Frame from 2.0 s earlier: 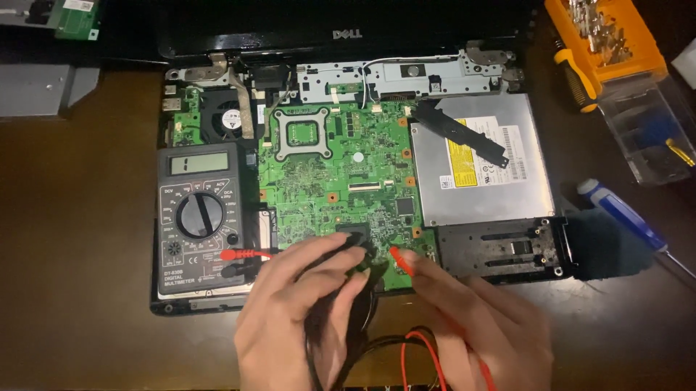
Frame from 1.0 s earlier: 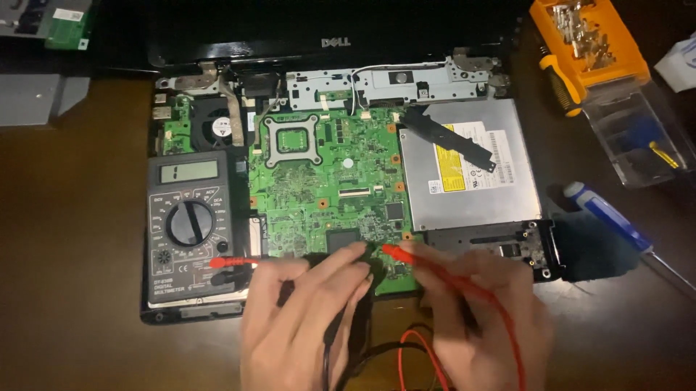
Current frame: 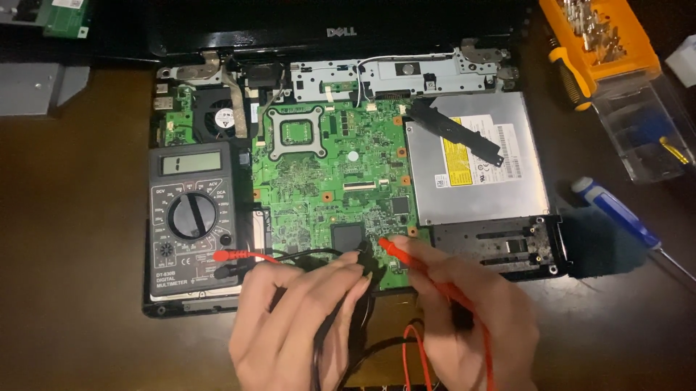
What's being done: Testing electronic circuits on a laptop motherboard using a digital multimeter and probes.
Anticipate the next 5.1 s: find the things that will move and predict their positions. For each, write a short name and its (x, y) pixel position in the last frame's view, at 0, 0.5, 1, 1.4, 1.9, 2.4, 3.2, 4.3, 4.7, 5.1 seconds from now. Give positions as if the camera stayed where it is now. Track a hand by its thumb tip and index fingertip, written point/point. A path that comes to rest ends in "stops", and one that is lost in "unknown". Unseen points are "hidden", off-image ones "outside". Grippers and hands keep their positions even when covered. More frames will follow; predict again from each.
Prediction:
red multimeter probe: (411, 263) (411, 266) (410, 268) (407, 268) (404, 269) (405, 268) (394, 254) (396, 254) stops
black multimeter probe: (358, 270) (357, 273) (356, 271) (355, 266) (355, 266) (357, 265) (357, 254) (358, 255) stops
left hand: (365, 275)/(363, 271) (364, 271)/(362, 266) (365, 273)/(362, 268) (371, 267)/(366, 262) (365, 264)/(362, 262) (367, 270)/(363, 263) (367, 264)/(363, 258) (367, 265)/(362, 259) (360, 275)/(365, 254) (360, 264)/(359, 251)
right hand: (415, 267)/(418, 261) (419, 269)/(411, 257) (415, 269)/(409, 258) (414, 266)/(408, 255) (412, 265)/(398, 250) (422, 256)/(402, 250) (400, 270)/(394, 258) (405, 267)/(398, 263) (405, 268)/(400, 257) (407, 267)/(400, 251)

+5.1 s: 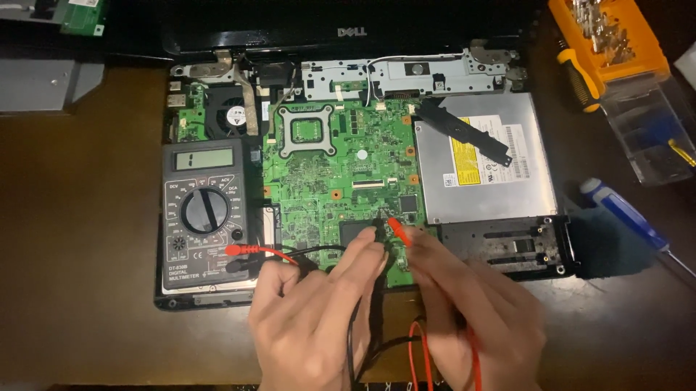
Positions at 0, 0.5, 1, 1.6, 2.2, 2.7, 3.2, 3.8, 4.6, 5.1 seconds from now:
red multimeter probe: (410, 245) (412, 245) (415, 244) (414, 244) (420, 244) (415, 248) (446, 248) stops
black multimeter probe: (373, 245) (374, 245) (373, 245) (373, 245) (375, 246) (377, 245) (402, 250) (407, 251) stops
left hand: (371, 258)/(371, 245) (374, 255)/(373, 245) (374, 254)/(370, 244) (374, 259)/(373, 243) (373, 261)/(376, 246) (381, 260)/(379, 246) (366, 276)/(406, 264) (386, 275)/(407, 264) (377, 267)/(410, 255) (358, 274)/(408, 258)
right hand: (417, 263)/(411, 247) (419, 262)/(410, 244) (422, 261)/(417, 240) (419, 263)/(414, 240) (426, 261)/(421, 238) (440, 265)/(418, 258) (459, 257)/(445, 238) (462, 252)/(445, 239) (460, 255)/(448, 241) (462, 256)/(441, 241)

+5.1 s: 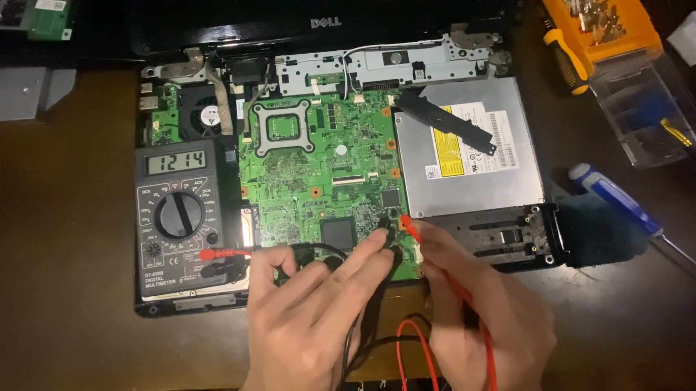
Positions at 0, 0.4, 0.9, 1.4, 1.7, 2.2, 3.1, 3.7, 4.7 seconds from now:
left hand: (326, 276)/(381, 256) (344, 269)/(383, 259) (330, 271)/(382, 261) (364, 270)/(379, 261) (366, 265)/(379, 262) (361, 265)/(379, 262) (365, 271)/(381, 264) (373, 261)/(384, 263) (386, 251)/(384, 263)

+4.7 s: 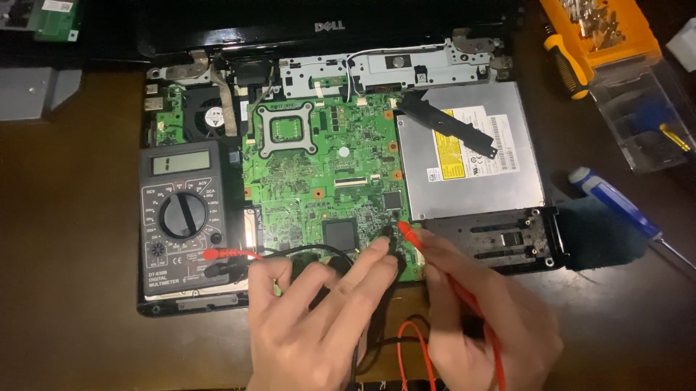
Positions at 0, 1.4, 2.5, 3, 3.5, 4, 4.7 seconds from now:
left hand: (389, 253)/(386, 264) (389, 254)/(386, 266) (387, 256)/(388, 264) (388, 254)/(386, 264) (389, 253)/(387, 264) (372, 268)/(381, 258) (368, 252)/(386, 258)

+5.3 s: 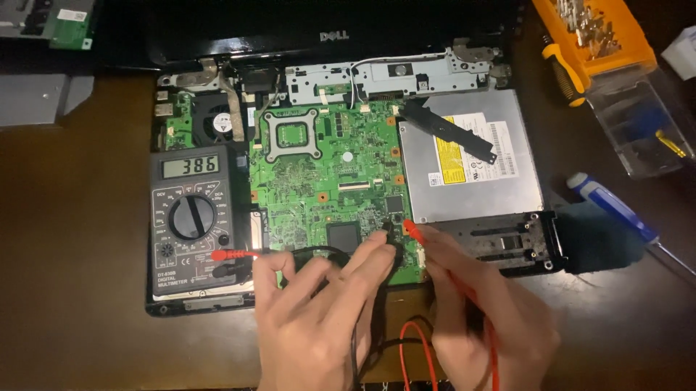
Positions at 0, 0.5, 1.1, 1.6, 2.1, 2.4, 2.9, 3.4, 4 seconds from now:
red multimeter probe: (427, 247) (429, 244) (431, 244) (428, 243) (429, 243) (437, 243) (442, 238) stops
left hand: (383, 248)/(385, 257) (382, 254)/(388, 241) (393, 244)/(393, 240) (390, 248)/(389, 239) (391, 247)/(389, 241) (388, 253)/(386, 237) (384, 240)/(387, 230) stops
right hand: (438, 252)/(423, 240) (440, 267)/(433, 241) (441, 264)/(435, 242) (442, 261)/(434, 240) (437, 263)/(437, 236) (452, 256)/(439, 241) (458, 250)/(447, 238) (449, 257)/(444, 244) (451, 256)/(440, 240)

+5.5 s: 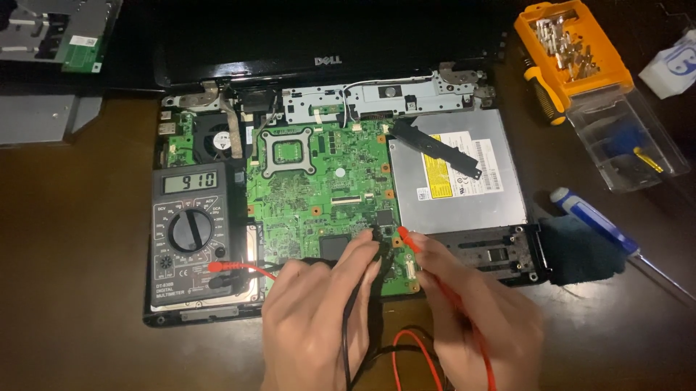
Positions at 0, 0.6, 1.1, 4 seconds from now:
red multimeter probe: (418, 252) (419, 247) (414, 246) (489, 264)
right hand: (425, 271)/(423, 248) (428, 265)/(419, 242) (421, 269)/(412, 241) (476, 335)/(477, 253)

